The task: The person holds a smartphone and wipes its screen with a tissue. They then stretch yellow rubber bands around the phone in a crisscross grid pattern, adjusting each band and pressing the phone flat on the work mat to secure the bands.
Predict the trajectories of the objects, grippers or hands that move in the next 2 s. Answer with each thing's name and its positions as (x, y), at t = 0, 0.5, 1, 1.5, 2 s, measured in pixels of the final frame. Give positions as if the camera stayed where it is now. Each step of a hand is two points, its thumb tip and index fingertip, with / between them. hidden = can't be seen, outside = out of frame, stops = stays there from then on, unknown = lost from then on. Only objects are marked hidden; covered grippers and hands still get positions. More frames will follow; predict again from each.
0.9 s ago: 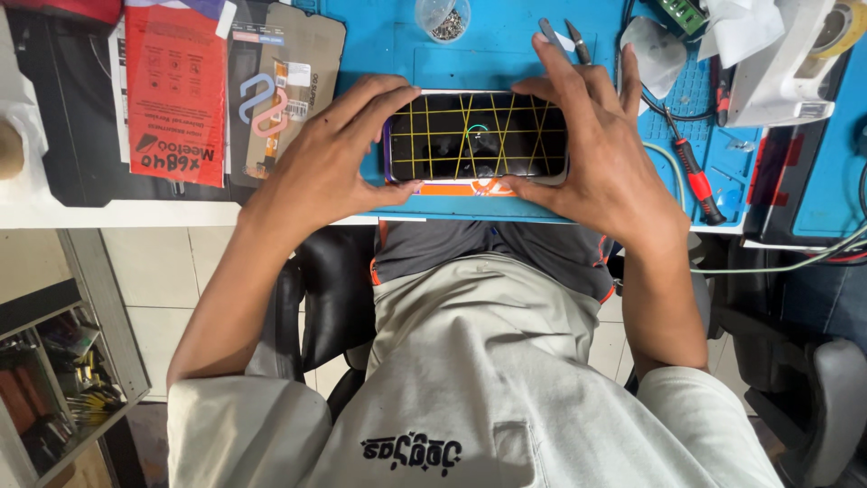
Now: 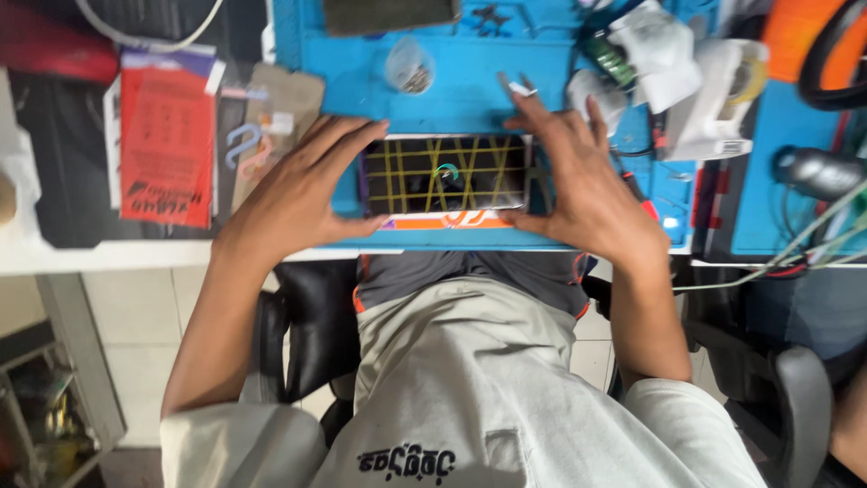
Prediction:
left hand: (384, 225)/(380, 126) (384, 224)/(385, 126) (390, 224)/(389, 121) (392, 227)/(392, 123) (392, 226)/(375, 105)
right hand: (507, 221)/(522, 91) (513, 222)/(522, 93) (522, 220)/(531, 91) (524, 216)/(540, 95) (629, 165)/(637, 157)

